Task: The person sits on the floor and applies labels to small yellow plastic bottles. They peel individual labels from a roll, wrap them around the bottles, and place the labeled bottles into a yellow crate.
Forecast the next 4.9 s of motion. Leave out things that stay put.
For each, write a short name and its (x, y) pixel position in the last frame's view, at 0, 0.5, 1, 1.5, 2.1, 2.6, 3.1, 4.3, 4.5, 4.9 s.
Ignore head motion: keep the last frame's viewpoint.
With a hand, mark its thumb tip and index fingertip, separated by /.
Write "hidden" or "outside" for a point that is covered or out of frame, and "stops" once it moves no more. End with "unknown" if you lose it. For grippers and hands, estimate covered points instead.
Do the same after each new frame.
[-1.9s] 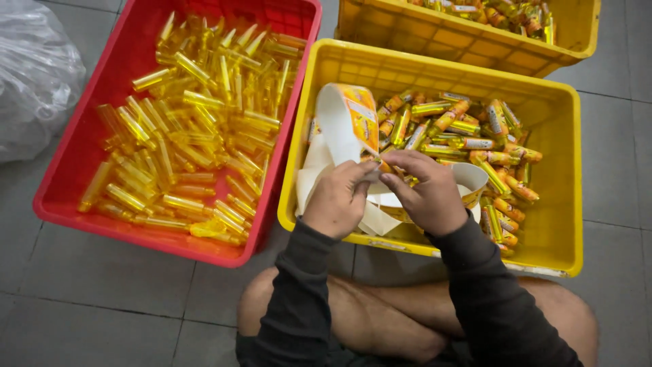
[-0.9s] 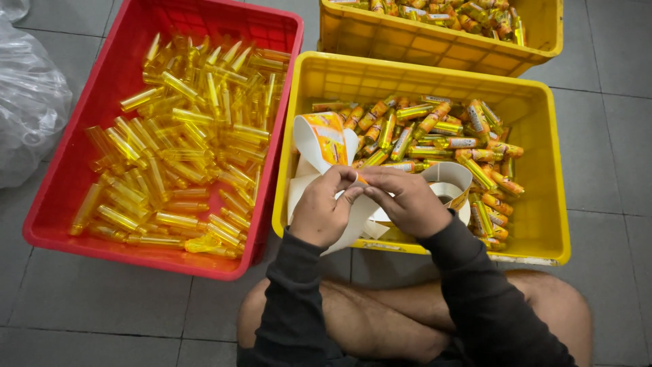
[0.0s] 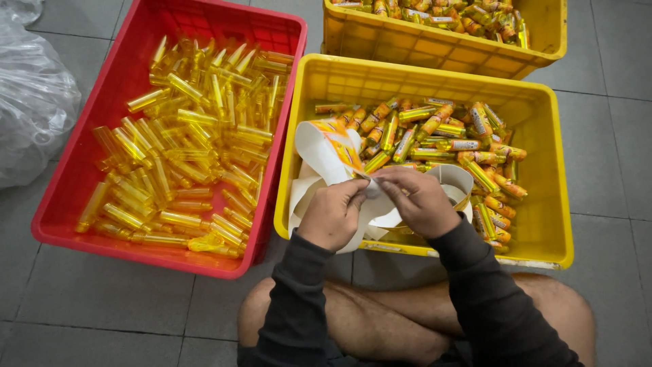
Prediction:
label roll with white backing strip: (348, 183) (358, 204) (366, 164) stops
orange Passion label: (357, 168) (433, 135) (175, 179) (184, 143) (252, 133) (425, 172) (449, 182) (440, 188) (439, 189) (431, 192)
small yellow plastic bottle: hidden hidden hidden hidden (204, 162) (364, 165) (404, 179) stops
left hand: (359, 195)/(369, 185) (308, 195)/(295, 157) (169, 207)/(130, 175) (188, 179)/(177, 170) (216, 170)/(193, 168) (356, 178)/(356, 150) (400, 189)/(398, 166) (400, 184)/(395, 161) (400, 184)/(394, 160) (395, 183)/(390, 158)
right hand: (384, 182)/(379, 181) (464, 134)/(456, 142) (202, 195)/(199, 143) (203, 141)/(200, 145) (267, 138)/(267, 137) (435, 181)/(435, 174) (458, 191)/(457, 186) (445, 194)/(447, 186) (445, 197)/(447, 187) (439, 199)/(439, 191)

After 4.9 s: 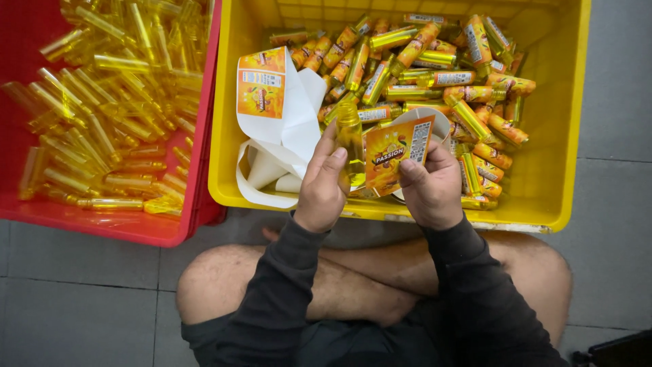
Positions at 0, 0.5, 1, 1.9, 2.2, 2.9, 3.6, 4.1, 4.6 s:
orange Passion label: (398, 153) (387, 156) (384, 158) (383, 158) (383, 158) (384, 160) (378, 165) (369, 168) (372, 167)
small yellow plastic bottle: (349, 141) (352, 142) (358, 147) (360, 149) (360, 149) (363, 151) (353, 157) (342, 157) (356, 160)
left hand: (337, 153)/(337, 116) (332, 153)/(336, 118) (336, 156)/(339, 120) (358, 165)/(353, 120) (376, 178)/(358, 121) (374, 184)/(367, 134) (349, 155)/(370, 149) (340, 146)/(357, 152) (370, 179)/(365, 141)
right hand: (407, 164)/(410, 152) (394, 164)/(400, 155) (392, 166)/(398, 157) (390, 166)/(396, 160) (397, 162)/(397, 162) (408, 157)/(404, 163) (400, 160)/(397, 171) (389, 167)/(389, 182) (398, 164)/(394, 178)

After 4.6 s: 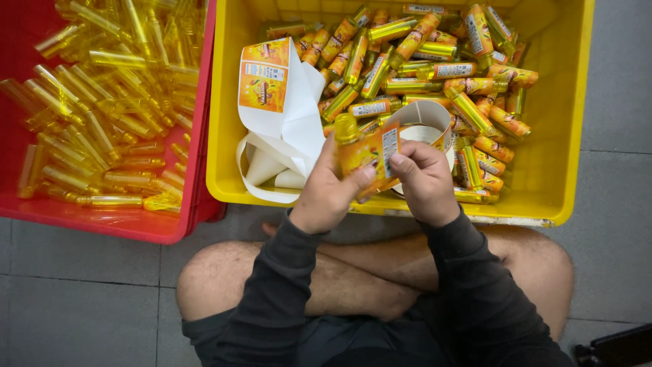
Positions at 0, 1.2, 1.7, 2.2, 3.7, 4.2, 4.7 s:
orange Passion label: (369, 160) (369, 153) (366, 155) (366, 155) (353, 151) (336, 164) (341, 163)
small yellow plastic bottle: (352, 153) (356, 148) (356, 149) (358, 151) (348, 148) (324, 158) (330, 157)
left hand: (367, 173)/(361, 133) (370, 167)/(365, 129) (374, 174)/(367, 140) (376, 174)/(367, 138) (362, 155)/(354, 130) (334, 154)/(321, 150) (332, 156)/(317, 148)
right hand: (395, 156)/(392, 171) (396, 157)/(391, 170) (388, 158)/(386, 172) (385, 160)/(382, 173) (368, 166)/(371, 167) (354, 170)/(354, 154) (361, 172)/(365, 152)

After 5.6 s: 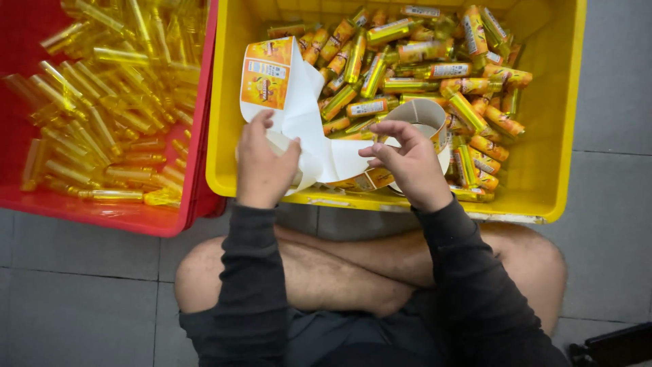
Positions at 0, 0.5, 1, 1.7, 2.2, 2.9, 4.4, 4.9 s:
label roll with white backing strip: (304, 143) (314, 132) (320, 121) (317, 128) (307, 137) (306, 151) (320, 126) (320, 126)
orange Passion label: (265, 84) (265, 84) (377, 123) (358, 129) (331, 148) (350, 201) (132, 134) (408, 202)
small yellow plastic bottle: hidden hidden hidden hidden hidden hidden (128, 87) (345, 150)
left hand: (298, 144)/(272, 112) (308, 152)/(298, 118) (317, 179)/(337, 185) (352, 166)/(355, 159) (348, 176)/(357, 179) (305, 185)/(288, 136) (156, 96)/(139, 82) (346, 179)/(326, 123)
right hand: (375, 148)/(378, 127) (384, 141)/(382, 129) (390, 153)/(387, 126) (346, 163)/(355, 143) (360, 174)/(355, 162) (477, 142)/(462, 150) (231, 141)/(236, 138) (417, 168)/(423, 150)

